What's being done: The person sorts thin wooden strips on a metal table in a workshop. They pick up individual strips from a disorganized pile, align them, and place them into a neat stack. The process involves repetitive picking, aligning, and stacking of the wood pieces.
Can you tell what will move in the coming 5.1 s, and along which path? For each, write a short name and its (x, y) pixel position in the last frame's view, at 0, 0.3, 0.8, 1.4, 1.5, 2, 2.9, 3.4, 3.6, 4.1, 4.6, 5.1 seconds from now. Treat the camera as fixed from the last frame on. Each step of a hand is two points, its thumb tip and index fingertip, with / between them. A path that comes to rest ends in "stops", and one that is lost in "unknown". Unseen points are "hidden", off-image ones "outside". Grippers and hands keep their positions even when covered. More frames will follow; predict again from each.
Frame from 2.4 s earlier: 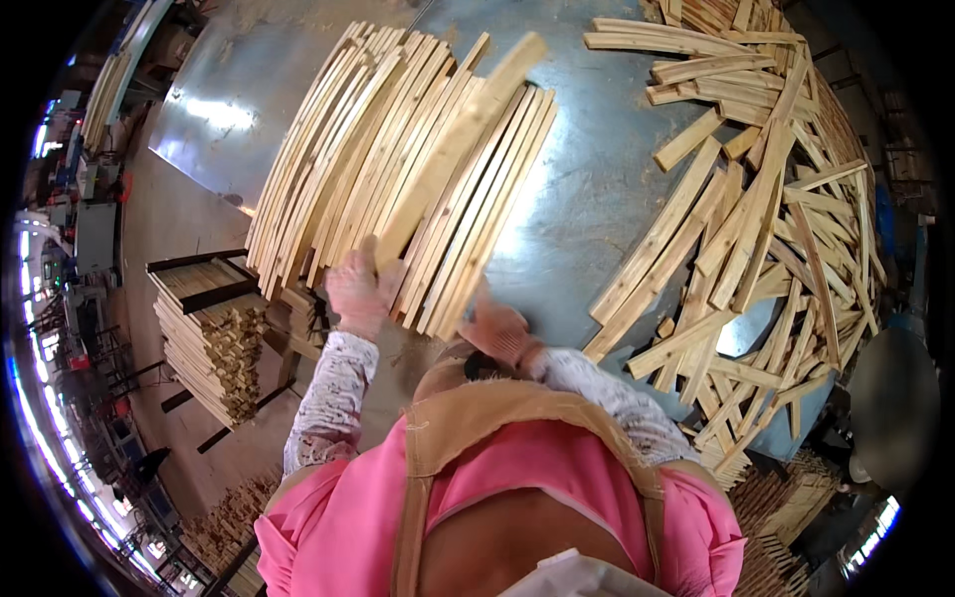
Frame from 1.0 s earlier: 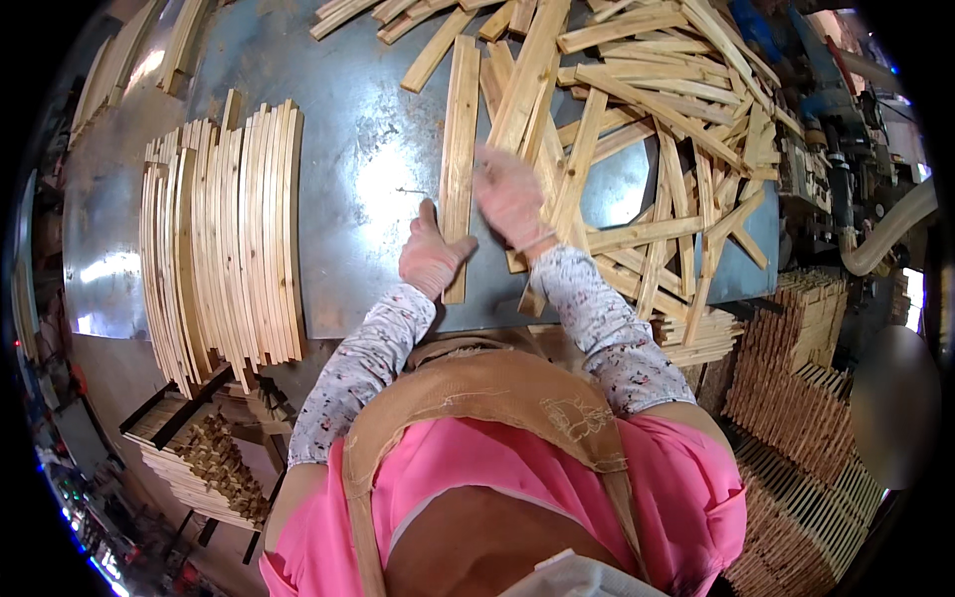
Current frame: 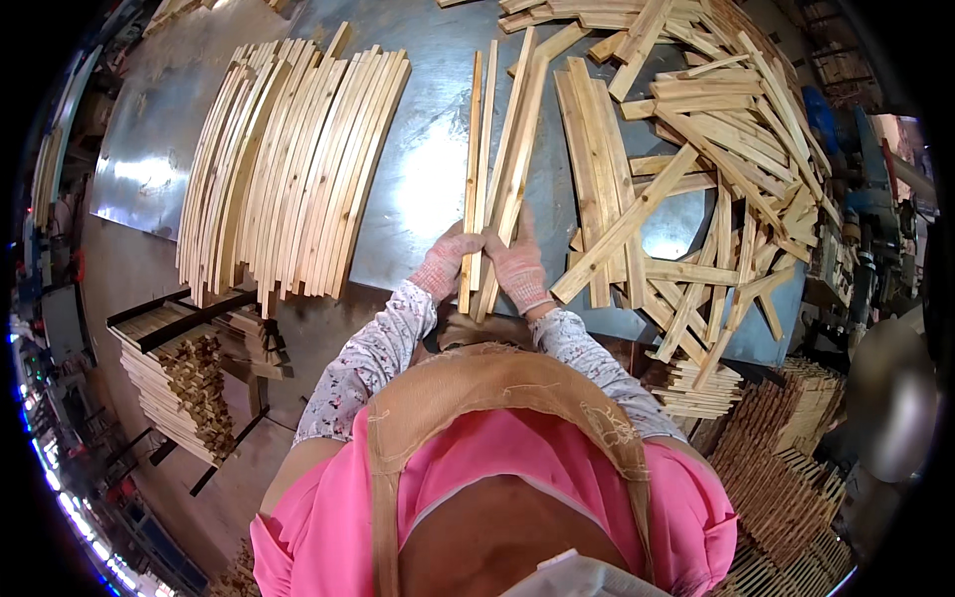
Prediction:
pale wooden strip: (486, 167) (453, 167) (394, 155) (373, 182) (373, 182) (373, 182) (373, 182) hidden hidden hidden hidden hidden
knotty wooden strip: (472, 179) (428, 183) (362, 162) (334, 186) (297, 151) (234, 168) hidden hidden hidden hidden hidden hidden
flat wooden strip: (510, 142) (482, 145) (482, 145) (482, 145) (488, 149) (447, 149) (441, 128) (454, 187) (429, 193) (385, 181) hidden hidden
long wooden strip: (515, 182) (465, 184) (465, 184) (465, 184) (465, 184) (465, 184) (507, 157) (437, 190) (410, 199) (363, 184) hidden hidden
golden knotty wooden strip: (579, 172) (534, 161) (536, 186) (536, 186) (536, 186) (536, 186) (545, 171) (481, 185) (481, 192) (428, 180) (526, 150) (723, 324)
left hand: (475, 243)/(480, 227) (447, 250)/(438, 236) (379, 251)/(357, 237) (299, 217)/(287, 210) (272, 210)/(259, 204) (241, 223)/(227, 189) (427, 212)/(419, 172) (449, 259)/(441, 221) (430, 263)/(429, 231) (394, 287)/(382, 245) (502, 237)/(485, 214) (715, 294)/(736, 282)
right hand: (490, 230)/(531, 204) (501, 223)/(536, 193) (386, 228)/(404, 209) (450, 157)/(477, 135) (475, 167)/(508, 142) (430, 179)/(476, 158) (510, 243)/(558, 233) (448, 217)/(482, 202) (458, 212)/(474, 201) (420, 215)/(429, 198) (509, 260)/(504, 244) (733, 358)/(744, 347)

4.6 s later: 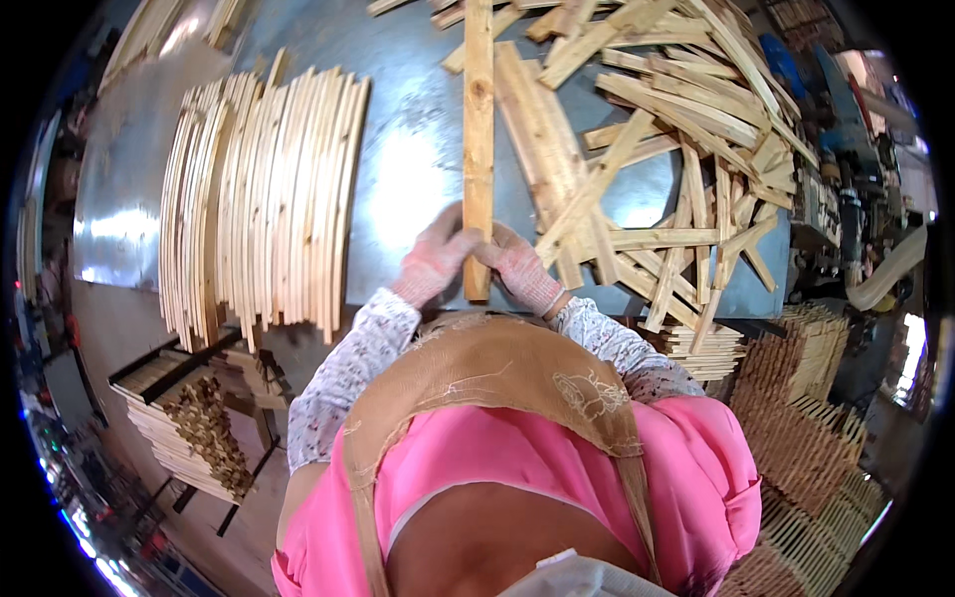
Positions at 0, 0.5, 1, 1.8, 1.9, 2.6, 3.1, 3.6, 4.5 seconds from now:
row of aligned wooden strips: (286, 201) (286, 201) (286, 201) (286, 201) (286, 201) (286, 201) (286, 201) (286, 201) (318, 220)
golden knotty wooden strip: (477, 142) (711, 287) (701, 386) hidden hidden hidden hidden hidden hidden
light wooden strip: (552, 157) hidden hidden (559, 148) (541, 164) (341, 189) (329, 195) hidden hidden
slender wooden strip: (594, 187) (594, 187) (594, 187) (594, 187) (594, 187) (661, 136) (334, 139) (215, 215) hidden
tan wooden strip: hidden hidden hidden (539, 149) (539, 149) (539, 149) (539, 149) (523, 149) (498, 122)
left hand: (467, 232)/(449, 212) (696, 258)/(717, 243) (646, 291)/(664, 280) (595, 189)/(578, 150) (574, 200)/(553, 166) (351, 217)/(338, 202) (330, 211)/(316, 178) (225, 270)/(196, 248) (262, 310)/(256, 306)
right hand: (477, 254)/(470, 239) (727, 321)/(737, 307) (681, 391)/(675, 392) (638, 389)/(631, 390) (661, 372)/(649, 363) (701, 165)/(698, 154) (451, 160)/(470, 135) (536, 171)/(539, 167) (530, 163)/(540, 154)

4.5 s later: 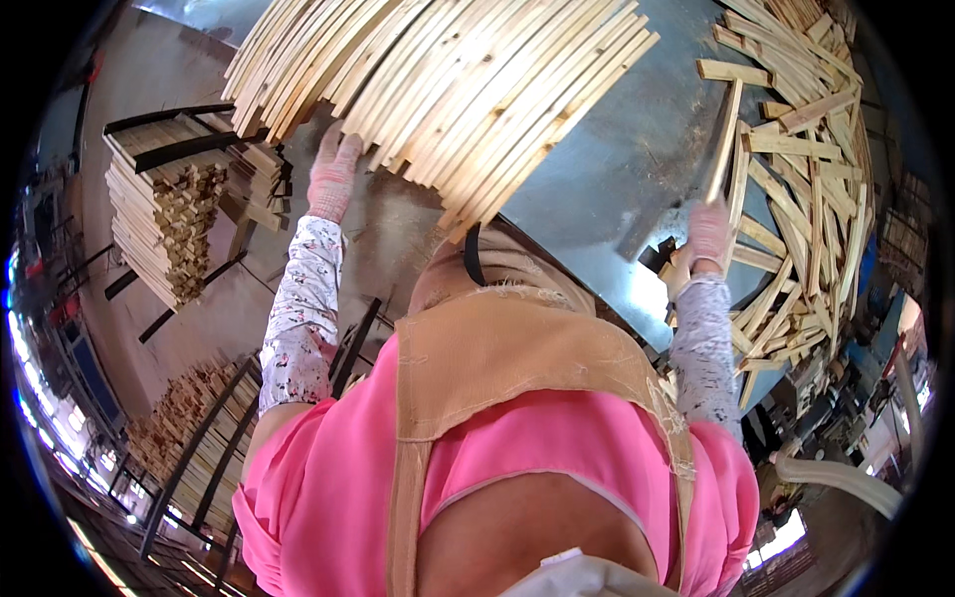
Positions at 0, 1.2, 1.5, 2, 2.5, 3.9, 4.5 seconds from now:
row of aligned wooden strips: (485, 90) (675, 33) outside (509, 86) (507, 80) outside outside
bunch of bowed wooden strips: (298, 52) (298, 52) (298, 52) (298, 52) outside outside outside
tan wooden strip: (719, 164) (729, 232) (729, 232) (729, 232) (729, 232) hidden hidden
left hand: (356, 138)/(342, 128) outside outside (421, 101)/(431, 75) (393, 36)/outside outside (299, 5)/outside
right hand: (695, 199)/(703, 196) (773, 71)/(788, 54) (774, 92)/(774, 65) (584, 190)/(595, 171) (567, 158)/(568, 147) outside outside

